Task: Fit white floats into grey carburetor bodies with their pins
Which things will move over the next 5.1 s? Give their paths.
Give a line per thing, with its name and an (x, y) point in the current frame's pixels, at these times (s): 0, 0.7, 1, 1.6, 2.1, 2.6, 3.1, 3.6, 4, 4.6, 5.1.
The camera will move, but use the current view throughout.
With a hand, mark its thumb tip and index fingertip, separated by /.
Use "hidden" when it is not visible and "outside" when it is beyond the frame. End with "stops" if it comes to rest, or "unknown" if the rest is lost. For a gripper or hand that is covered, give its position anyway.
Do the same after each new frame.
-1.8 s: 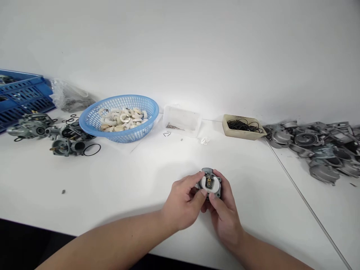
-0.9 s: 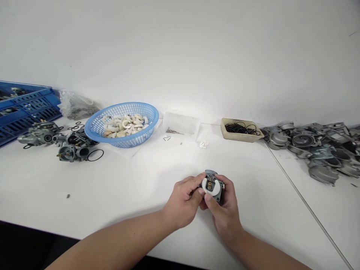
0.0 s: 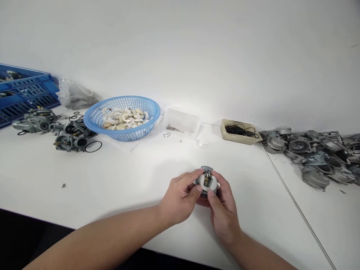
left hand: (199, 185)/(205, 172) (202, 188)/(207, 174) (204, 187)/(208, 173) (204, 187)/(208, 174) (206, 189)/(208, 174) (205, 191)/(205, 174) (206, 191)/(204, 175) (207, 192)/(203, 176) (206, 190)/(203, 175) (209, 194)/(201, 175) (197, 180)/(187, 162)

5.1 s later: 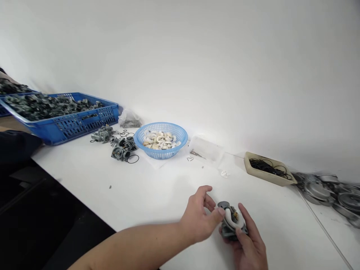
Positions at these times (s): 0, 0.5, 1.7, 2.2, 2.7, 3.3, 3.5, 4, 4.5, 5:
grey carburetor body with white float: (231, 221) (231, 221) (231, 221) (231, 220) (230, 221) (239, 226) stops
left hand: (222, 210)/(212, 189) (198, 173)/(194, 168) (186, 176)/(186, 177) outside/(191, 265) (179, 265)/outside (231, 212)/(236, 216) (231, 216)/(236, 222) (231, 217)/(234, 224) (226, 212)/(227, 220) (232, 221)/(225, 219)
right hand: (237, 221)/(238, 206) (236, 220)/(239, 206) (236, 224)/(237, 204) (235, 224)/(236, 205) (235, 224)/(236, 205) (246, 232)/(243, 207) (247, 234)/(243, 209) (245, 237)/(243, 210) (240, 239)/(245, 210) (241, 240)/(248, 210)

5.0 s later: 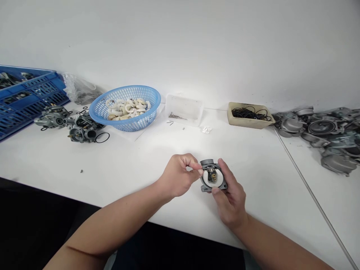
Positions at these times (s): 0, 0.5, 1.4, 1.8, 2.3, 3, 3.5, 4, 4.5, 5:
grey carburetor body with white float: (213, 176) (214, 180) (215, 180) (214, 181) (215, 180) (215, 183) (215, 184) (216, 180) (215, 182) (217, 183)
small metal hinge pin: (204, 170) (205, 172) (206, 172) (204, 175) (206, 173) (203, 178) (204, 179) (207, 173) (207, 174) (211, 175)
left hand: (206, 173)/(200, 173) (208, 174)/(200, 174) (205, 172)/(201, 175) (209, 181)/(200, 178) (204, 176)/(210, 177) (206, 182)/(201, 184) (204, 181)/(203, 185) (204, 173)/(207, 177) (203, 173)/(204, 177) (209, 175)/(207, 181)
right hand: (215, 185)/(222, 160) (219, 190)/(222, 164) (219, 190)/(223, 165) (218, 193)/(224, 166) (219, 191)/(224, 165) (221, 193)/(220, 168) (220, 196)/(219, 169) (219, 192)/(225, 167) (219, 193)/(224, 166) (221, 195)/(228, 166)

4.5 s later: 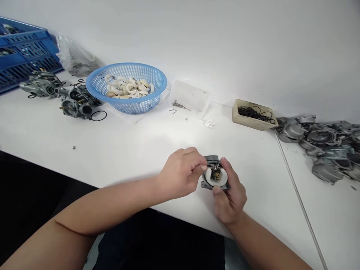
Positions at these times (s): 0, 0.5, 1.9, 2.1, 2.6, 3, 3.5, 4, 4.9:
grey carburetor body with white float: (215, 174) (218, 175) (217, 178) (221, 181) (224, 186) (222, 181) (213, 170) (212, 171) (215, 169)
small metal hinge pin: (208, 166) (212, 167) (207, 173) (210, 177) (211, 188) (209, 181) (201, 164) (199, 166) hidden
left hand: (204, 164)/(204, 169) (210, 167)/(207, 172) (203, 172)/(203, 178) (207, 176)/(208, 182) (209, 185)/(208, 190) (206, 178)/(205, 185) (205, 167)/(200, 164) (200, 167)/(195, 166) (205, 164)/(199, 164)
right hand: (217, 185)/(227, 160) (219, 187)/(232, 161) (217, 191)/(237, 165) (217, 195)/(242, 169) (218, 202)/(248, 180) (216, 195)/(244, 174) (210, 183)/(226, 159) (210, 184)/(225, 157) (212, 181)/(226, 155)

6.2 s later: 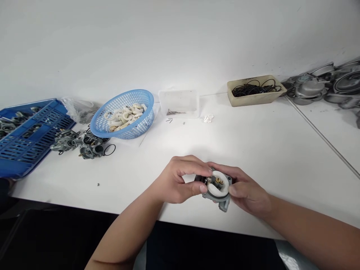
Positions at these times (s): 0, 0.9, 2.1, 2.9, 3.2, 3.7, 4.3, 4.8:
grey carburetor body with white float: (217, 187) (216, 183) (214, 173) (213, 174) stops
left hand: (209, 188)/(216, 177) (209, 185)/(211, 173) (208, 176)/(204, 166) (207, 176)/(203, 165) (203, 179)/(205, 166) (203, 180)/(204, 167) stops
right hand: (229, 191)/(205, 167) (224, 200)/(203, 167) (217, 179)/(211, 160) (218, 181)/(211, 164) (218, 181)/(212, 163) (217, 182)/(211, 165) stops

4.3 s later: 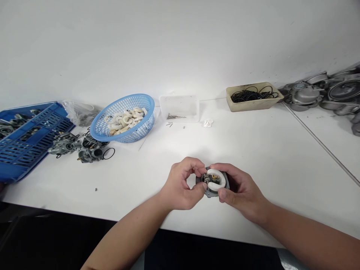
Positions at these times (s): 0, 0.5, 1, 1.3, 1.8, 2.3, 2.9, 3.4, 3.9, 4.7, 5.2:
grey carburetor body with white float: (214, 181) (213, 181) (213, 181) (214, 181) (216, 180) (231, 168) (266, 156) outside outside outside outside
left hand: (204, 186)/(205, 172) (204, 187)/(204, 174) (203, 187)/(204, 172) (204, 186)/(205, 169) (202, 178)/(197, 160) (195, 158)/(194, 153) (196, 157)/(193, 153) (196, 157)/(194, 150) (199, 158)/(194, 151) (199, 158)/(194, 151) (196, 154)/(193, 148)
right hand: (219, 189)/(212, 170) (218, 190)/(211, 171) (219, 188)/(211, 168) (220, 189)/(212, 168) (226, 177)/(216, 161) (244, 156)/(226, 149) (294, 149)/(274, 148) outside outside outside outside

